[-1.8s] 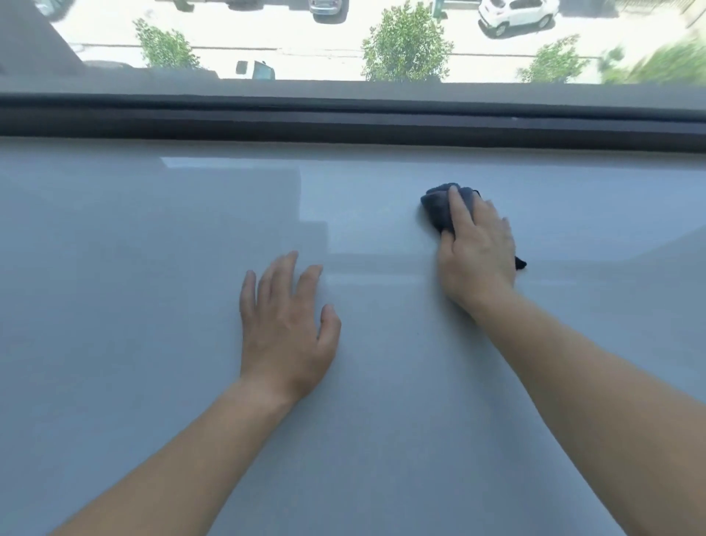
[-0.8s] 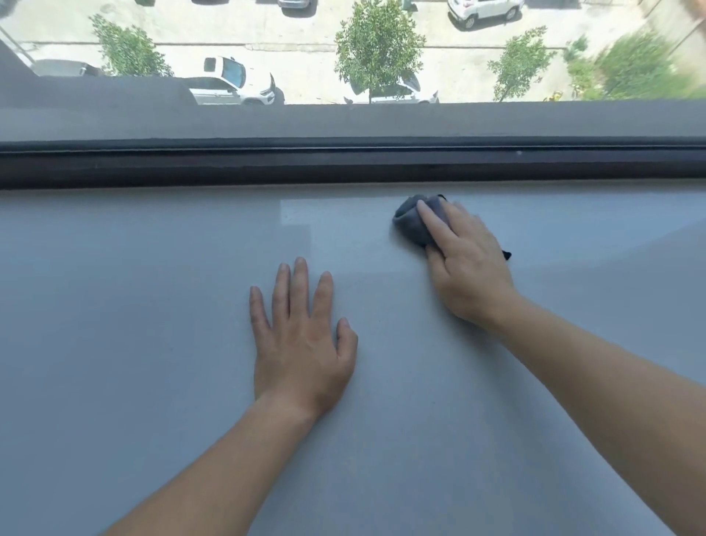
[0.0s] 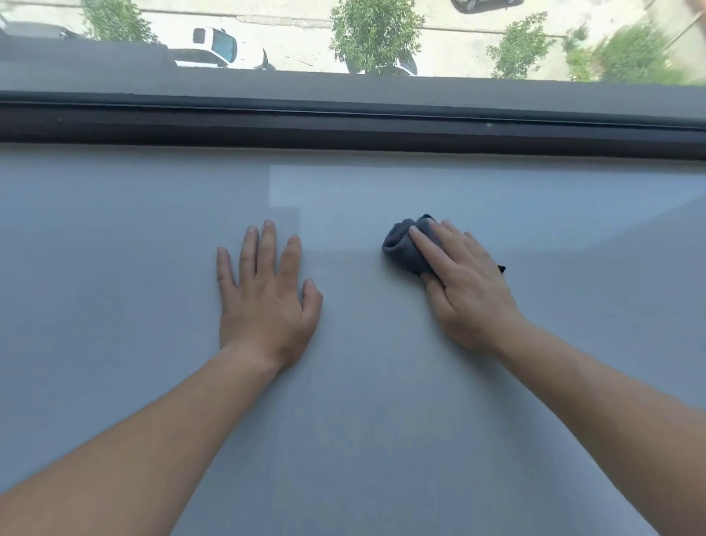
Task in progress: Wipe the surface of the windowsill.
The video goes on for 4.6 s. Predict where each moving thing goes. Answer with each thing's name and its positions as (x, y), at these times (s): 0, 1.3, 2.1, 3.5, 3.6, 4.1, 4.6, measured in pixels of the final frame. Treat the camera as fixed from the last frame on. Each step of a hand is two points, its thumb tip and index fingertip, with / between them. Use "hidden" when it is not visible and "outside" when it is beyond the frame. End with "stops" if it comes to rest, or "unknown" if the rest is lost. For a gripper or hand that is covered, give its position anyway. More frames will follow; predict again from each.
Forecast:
dark gray cleaning cloth: (411, 246) (493, 423) (573, 522) (481, 260) (515, 203) (542, 177) (555, 193)
left hand: (306, 280)/(290, 236) (380, 418)/(361, 356) (406, 485)/(389, 418) (442, 352)/(415, 304) (446, 345)/(421, 296) (477, 303)/(456, 258) (476, 306)/(454, 262)
right hand: (433, 273)/(420, 231) (507, 470)/(498, 405) outside/(584, 503) (508, 284)/(483, 240) (530, 228)/(522, 186) (554, 197)/(552, 159) (565, 216)/(563, 177)

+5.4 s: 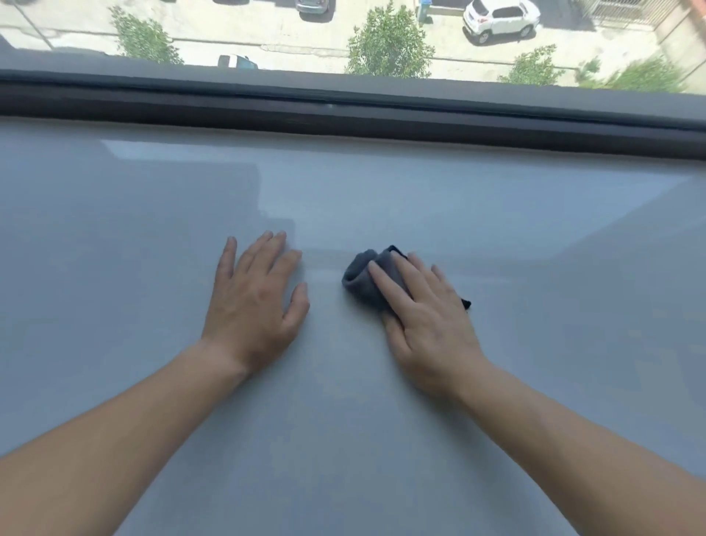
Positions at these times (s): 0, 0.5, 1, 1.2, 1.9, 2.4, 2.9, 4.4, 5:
dark gray cleaning cloth: (374, 279) (398, 345) (458, 376) outside (533, 508) (469, 401) (483, 280) (572, 166) (533, 290)
left hand: (299, 286)/(292, 257) (337, 370)/(324, 316) (334, 372)/(323, 322) (331, 408)/(328, 358) (352, 431)/(346, 376) (416, 335)/(403, 287) (419, 341)/(400, 295) (443, 281)/(420, 245) (497, 344)/(471, 303)
right hand: (391, 312)/(378, 263) (428, 384)/(406, 329) (467, 419)/(466, 361) outside outside/(546, 491) (483, 446)/(476, 389) (507, 310)/(492, 262) (579, 185)/(587, 155) (561, 327)/(536, 278)

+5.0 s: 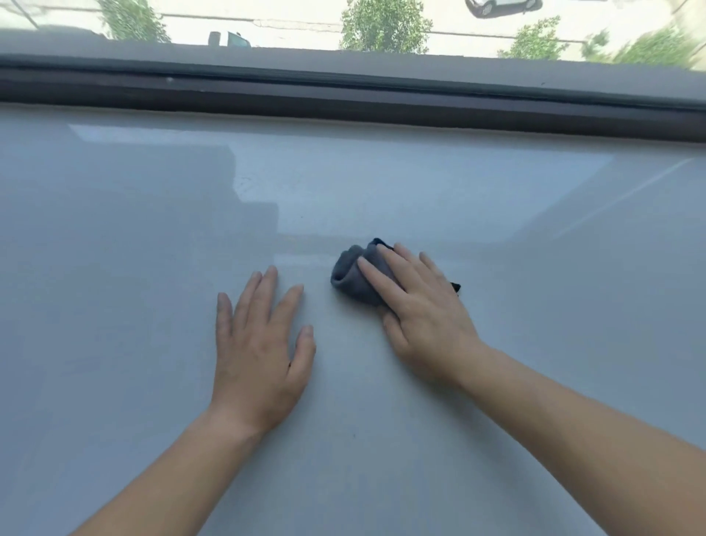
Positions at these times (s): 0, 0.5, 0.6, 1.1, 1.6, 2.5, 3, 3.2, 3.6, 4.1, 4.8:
dark gray cleaning cloth: (363, 273) (408, 282) (437, 267) (382, 407) (369, 528) (449, 527) (487, 385) (469, 354) (470, 311) (492, 248) (438, 219)
left hand: (304, 328)/(295, 287) (309, 337)/(298, 290) (309, 337)/(298, 290) (309, 360)/(305, 313) (314, 457)/(311, 390) (373, 418)/(366, 359) (386, 401)/(369, 344) (386, 400)/(370, 345) (386, 400)/(369, 345) (394, 283)/(385, 247) (390, 241)/(381, 201)
right hand: (390, 310)/(366, 261) (427, 312)/(418, 265) (440, 299)/(445, 251) (400, 452)/(393, 392) outside/(370, 515) outside/(452, 519) (509, 422)/(497, 368) (475, 391)/(476, 337) (474, 343)/(475, 294) (502, 274)/(496, 231) (460, 243)/(442, 202)

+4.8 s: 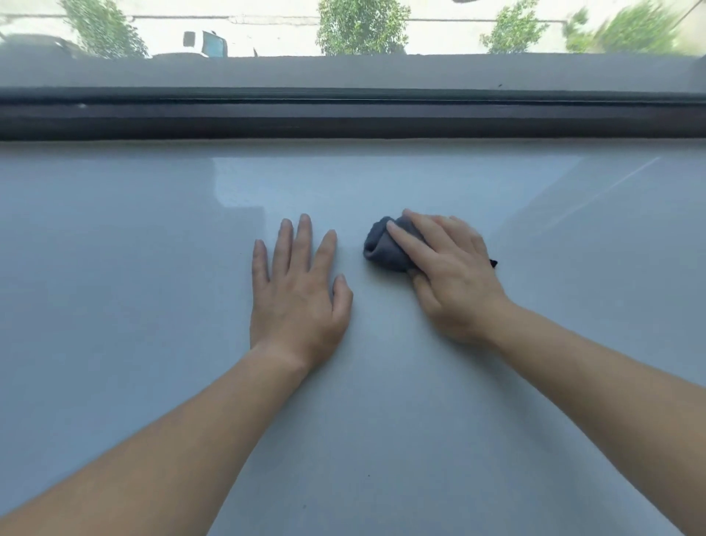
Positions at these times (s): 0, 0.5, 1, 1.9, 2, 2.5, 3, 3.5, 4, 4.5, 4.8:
dark gray cleaning cloth: (393, 243) (417, 166) (495, 164) (461, 303) (467, 297) (517, 326) (541, 430) outside outside (615, 438) (585, 451)
left hand: (336, 276)/(327, 228) (335, 275)/(324, 228) (340, 278)/(328, 230) (401, 326)/(377, 277) (401, 326)/(377, 276) (402, 340)/(382, 303) (432, 465)/(413, 396) (426, 461)/(412, 399) (504, 458)/(480, 393) (513, 464)/(482, 393) (513, 464)/(479, 393)
right hand: (417, 269)/(396, 224) (431, 185)/(428, 145) (496, 185)/(505, 146) (490, 342)/(467, 285) (503, 328)/(478, 276) (543, 366)/(524, 308) (563, 477)/(554, 413) outside outside (646, 477)/(626, 415) (613, 493)/(592, 437)

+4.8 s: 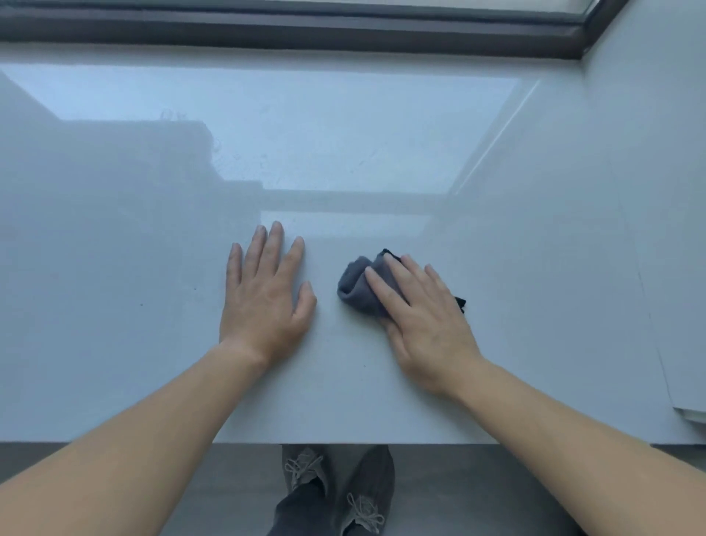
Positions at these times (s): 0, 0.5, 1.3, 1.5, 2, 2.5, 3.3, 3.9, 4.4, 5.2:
dark gray cleaning cloth: (370, 284) (376, 219) (363, 131) (400, 76) (390, 76) (438, 71) (453, 104) (415, 197) (432, 246) (441, 349)
left hand: (303, 284)/(294, 239) (300, 244)/(297, 220) (318, 150)/(313, 120) (319, 149)/(313, 118) (319, 149)/(313, 119) (318, 147)/(314, 120) (363, 157)/(347, 126) (360, 158)/(345, 125) (368, 252)/(362, 219) (362, 283)/(357, 239)
right hand: (390, 318)/(373, 271) (400, 244)/(384, 201) (385, 152)/(370, 116) (397, 95)/(408, 59) (401, 97)/(396, 62) (448, 90)/(450, 58) (466, 128)/(461, 94) (438, 228)/(419, 184) (459, 280)/(440, 232) (467, 392)/(453, 331)

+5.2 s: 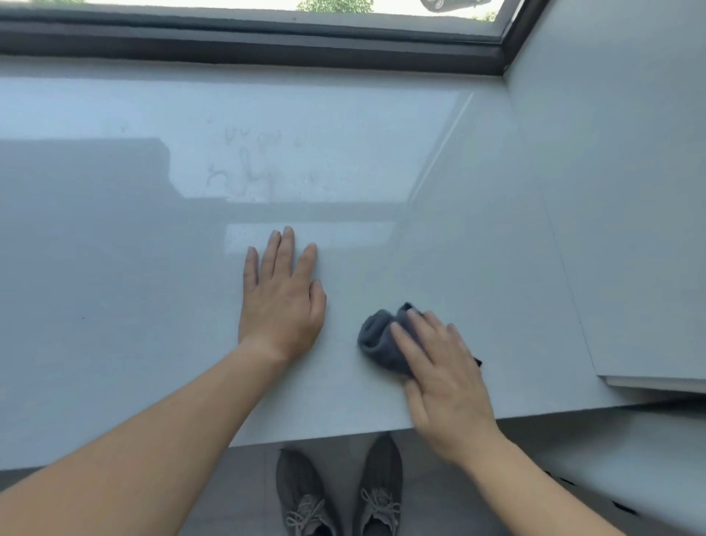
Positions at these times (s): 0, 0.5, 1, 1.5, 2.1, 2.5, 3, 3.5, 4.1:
dark gray cleaning cloth: (390, 339) (422, 348) (401, 301) (429, 204) (384, 185) (382, 136) (376, 83) (450, 82) (448, 108)
left hand: (312, 281)/(307, 240) (313, 279)/(307, 241) (324, 239)/(318, 201) (328, 240)/(319, 203) (328, 202)/(320, 181) (332, 153)/(320, 127) stops
right hand: (416, 378)/(400, 322) (433, 388)/(431, 332) (424, 335)/(407, 286) (439, 230)/(441, 193) (401, 213)/(387, 176) (395, 157)/(385, 127) (387, 101)/(384, 72) (453, 101)/(459, 76) (457, 128)/(457, 102)

